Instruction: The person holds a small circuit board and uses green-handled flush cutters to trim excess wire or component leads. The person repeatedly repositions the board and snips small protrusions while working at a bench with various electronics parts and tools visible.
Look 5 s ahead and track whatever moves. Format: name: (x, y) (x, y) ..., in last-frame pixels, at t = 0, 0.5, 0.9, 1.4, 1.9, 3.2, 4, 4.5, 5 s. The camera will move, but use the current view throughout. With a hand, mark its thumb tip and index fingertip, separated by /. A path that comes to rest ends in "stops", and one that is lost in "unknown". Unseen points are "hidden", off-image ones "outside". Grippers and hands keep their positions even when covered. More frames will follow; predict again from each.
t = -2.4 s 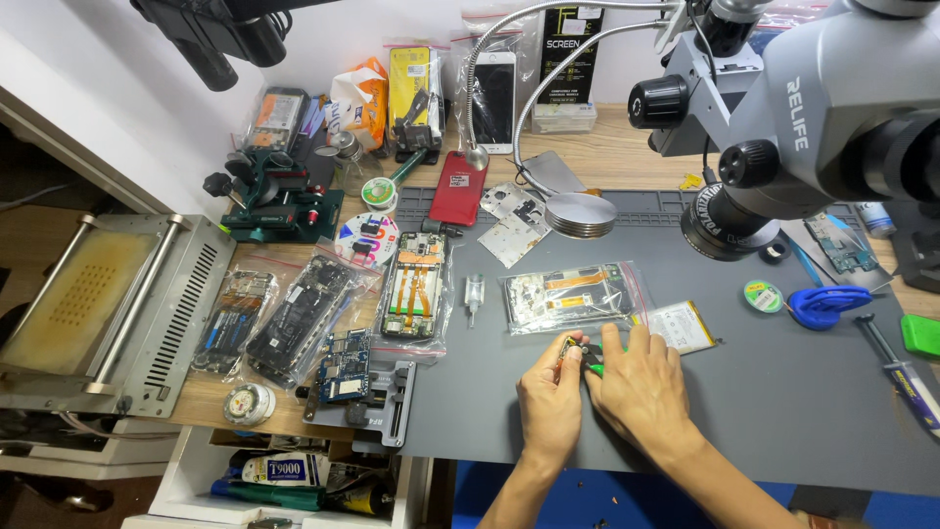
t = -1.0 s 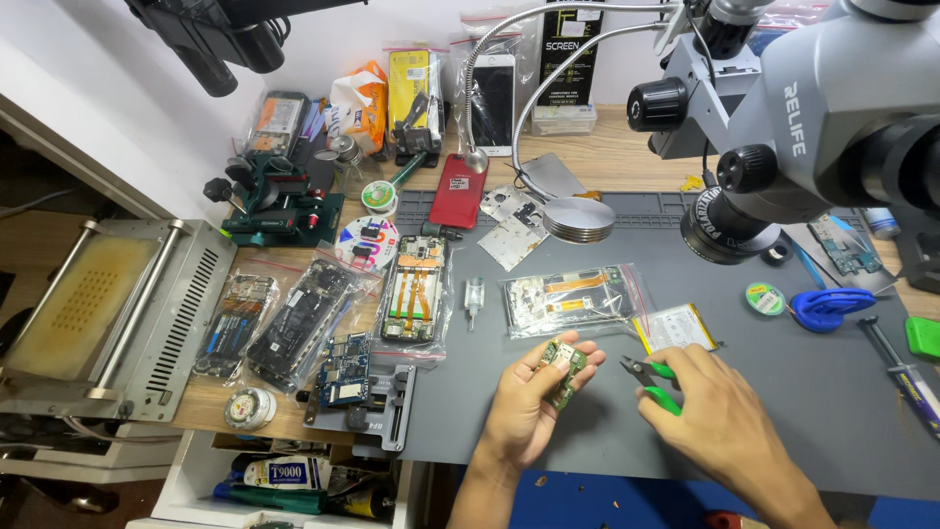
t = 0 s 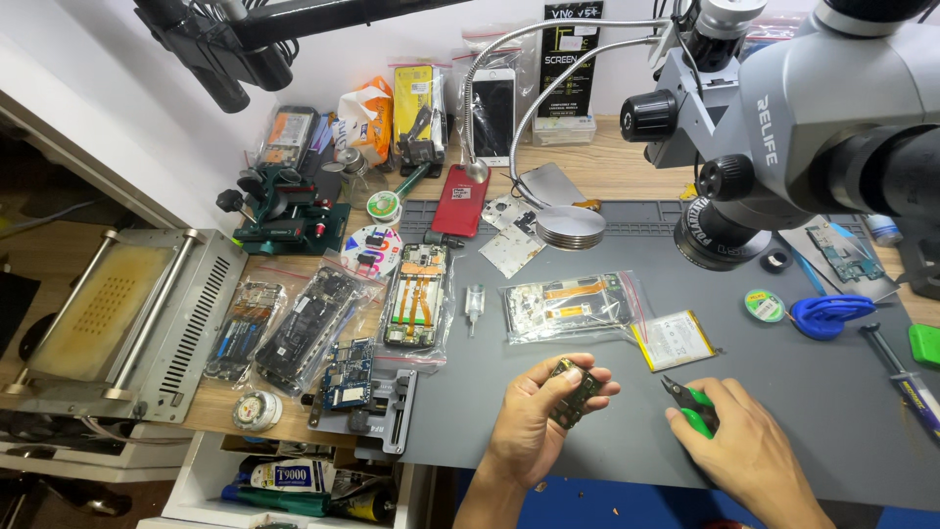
small green circuit board: (573, 392) (576, 390) (580, 397) (578, 392) (578, 393) (570, 401) (563, 402) (565, 403) (549, 386)
green-handled flush cutters: (692, 406) (673, 404) (625, 401) (613, 398) (609, 397) (616, 409) (635, 395) (629, 399) (619, 395)
left hand: (578, 374)/(593, 365) (576, 376)/(587, 344) (590, 390)/(599, 350) (589, 396)/(593, 349) (585, 396)/(595, 354) (575, 409)/(598, 383) (569, 393)/(582, 373) (572, 392)/(586, 373) (570, 383)/(562, 361)
right hand: (675, 416)/(685, 402) (650, 419)/(664, 405) (627, 422)/(628, 373) (614, 423)/(620, 377) (607, 425)/(609, 388) (631, 438)/(629, 438) (635, 423)/(616, 371) (631, 430)/(612, 365) (619, 417)/(603, 359)

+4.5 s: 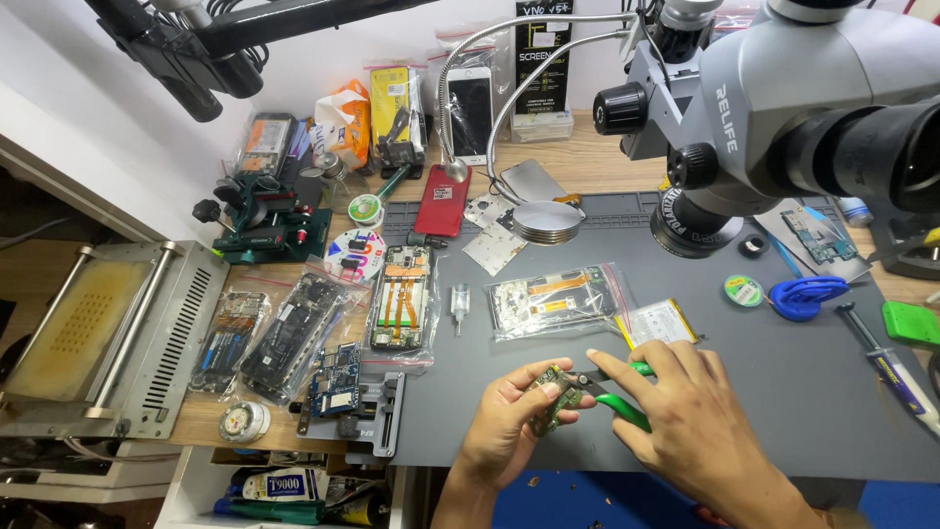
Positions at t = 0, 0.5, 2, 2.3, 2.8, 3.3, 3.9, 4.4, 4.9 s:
small green circuit board: (552, 397) (537, 381) (538, 369) (538, 368) (538, 369) (539, 370) (541, 368) (536, 376) (523, 373)
green-handled flush cutters: (615, 389) (606, 386) (583, 376) (583, 376) (583, 375) (584, 375) (589, 375) (589, 371) (575, 368)
left hand: (558, 386)/(573, 366) (557, 377)/(549, 356) (551, 361)/(552, 339) (549, 360)/(550, 339) (552, 360)/(552, 341) (555, 361)/(557, 343) (560, 361)/(562, 347) (562, 364)/(564, 349) (547, 365)/(550, 350)
right hand: (619, 420)/(597, 357) (607, 408)/(589, 351) (578, 391)/(574, 341) (581, 396)/(573, 341) (580, 395)/(572, 336) (578, 390)/(572, 331) (583, 382)/(575, 327) (582, 380)/(579, 317) (579, 385)/(571, 319)

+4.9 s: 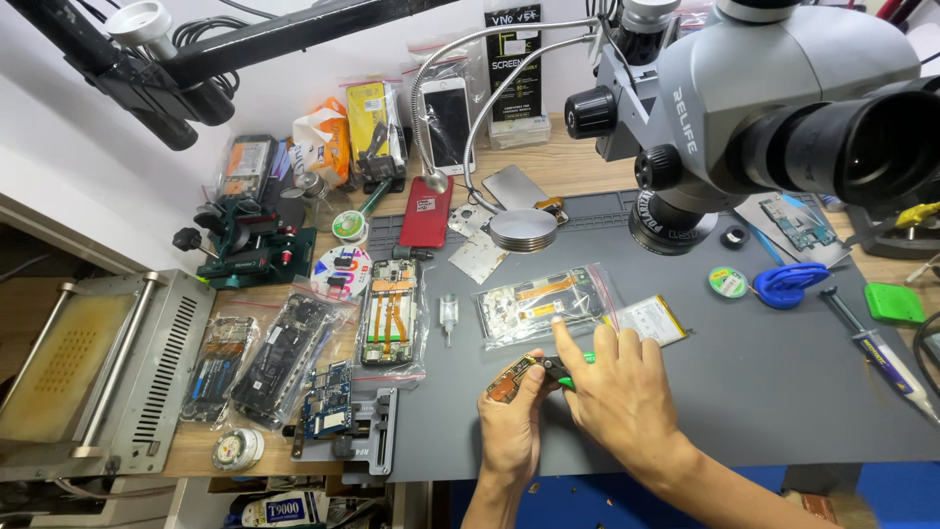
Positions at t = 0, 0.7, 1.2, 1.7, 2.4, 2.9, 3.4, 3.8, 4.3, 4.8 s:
small green circuit board: (514, 379) (526, 379) (525, 382) (529, 389) (537, 388) (544, 391) (519, 383) stops
green-handled flush cutters: (566, 370) (582, 369) (618, 368) (619, 378) (602, 394) (616, 399) (609, 373) (597, 372) (579, 376) (576, 377)
left hand: (538, 369)/(540, 354) (557, 369)/(566, 369) (525, 378)/(536, 377) (549, 388)/(557, 386) (554, 396)/(571, 383) (565, 401)/(578, 389) (526, 376)/(521, 371) (534, 380)/(526, 377) (529, 376)/(524, 375) (528, 375)/(520, 375)
right hand: (571, 387)/(557, 322) (589, 386)/(573, 321) (619, 388)/(608, 347) (622, 392)/(601, 354) (611, 387)/(586, 366) (627, 413)/(590, 383) (628, 407)/(593, 328) (606, 401)/(577, 346) (593, 394)/(568, 344) (589, 404)/(568, 342)

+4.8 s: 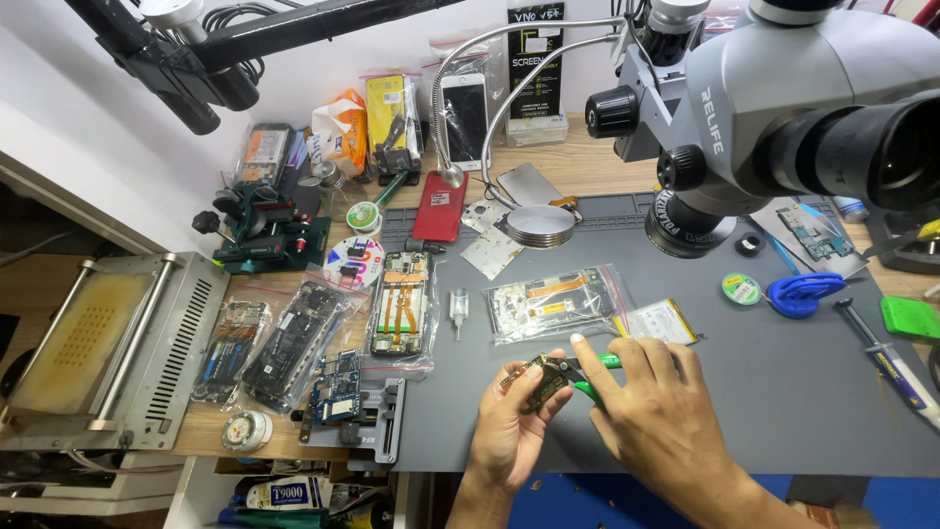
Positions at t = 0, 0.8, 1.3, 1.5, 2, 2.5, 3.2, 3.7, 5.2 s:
small green circuit board: (535, 382) (533, 380) (517, 377) (513, 376) (512, 375) (510, 377) (510, 379) (510, 381) (518, 384)
green-handled flush cutters: (586, 375) (578, 373) (572, 372) (569, 370) (565, 369) (563, 371) (562, 372) (562, 373) (582, 367)
left hand: (538, 372)/(529, 370) (529, 373)/(519, 369) (536, 368)/(531, 347) (535, 368)/(530, 349) (532, 369)/(526, 349) (531, 369)/(527, 351) (533, 370)/(528, 354) (535, 372)/(530, 358) (551, 382)/(549, 371)
right hand: (597, 402)/(580, 340) (580, 394)/(574, 334) (578, 379)/(564, 334) (585, 367)/(560, 335) (590, 362)/(559, 335) (590, 367)/(557, 335) (587, 369)/(554, 339) (584, 373)/(556, 341) (608, 371)/(567, 339)

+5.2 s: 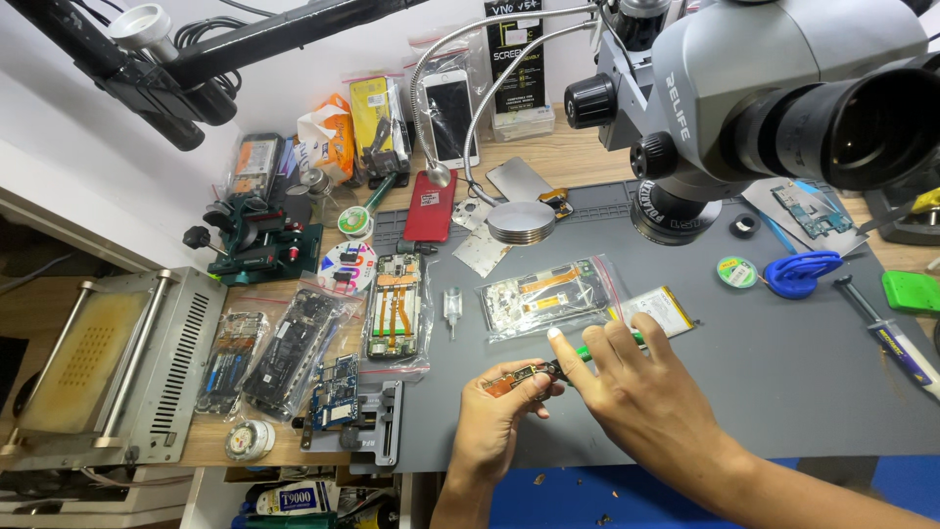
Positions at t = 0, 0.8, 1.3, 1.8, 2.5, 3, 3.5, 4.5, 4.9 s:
left hand: (546, 378)/(544, 368) (554, 388)/(553, 377) (557, 396)/(554, 385) (543, 390)/(552, 371) (546, 386)/(551, 367) (544, 383)/(550, 366) (543, 383)/(549, 364) stops
right hand: (599, 365)/(557, 335) (588, 372)/(557, 345) (590, 367)/(566, 349) (611, 365)/(568, 337) (609, 387)/(574, 337) (601, 387)/(569, 335) (597, 395)/(567, 334) (596, 363)/(562, 335) (604, 362)/(561, 335)

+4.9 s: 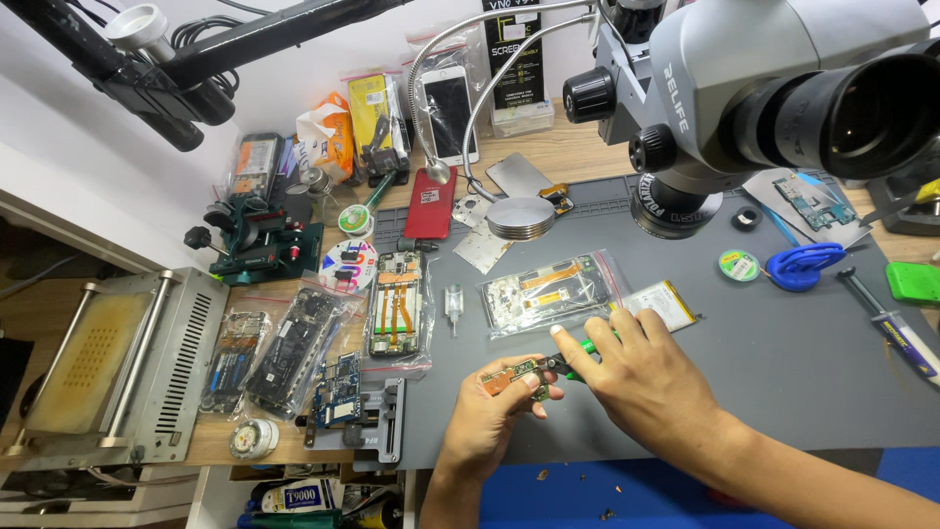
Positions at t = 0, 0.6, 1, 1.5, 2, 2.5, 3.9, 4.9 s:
small green circuit board: (514, 381) (516, 379) (516, 357) (520, 358) stops
left hand: (538, 378)/(543, 363) (538, 379)/(546, 362) (533, 355)/(540, 351) (538, 353)/(543, 350) (540, 355)/(544, 351) stops
right hand: (605, 357)/(561, 330) (602, 352)/(562, 329) (606, 342)/(575, 315) (602, 360)/(575, 315) (607, 347)/(575, 318) (602, 348)/(574, 318) (604, 345)/(576, 324) (606, 344)/(580, 329)

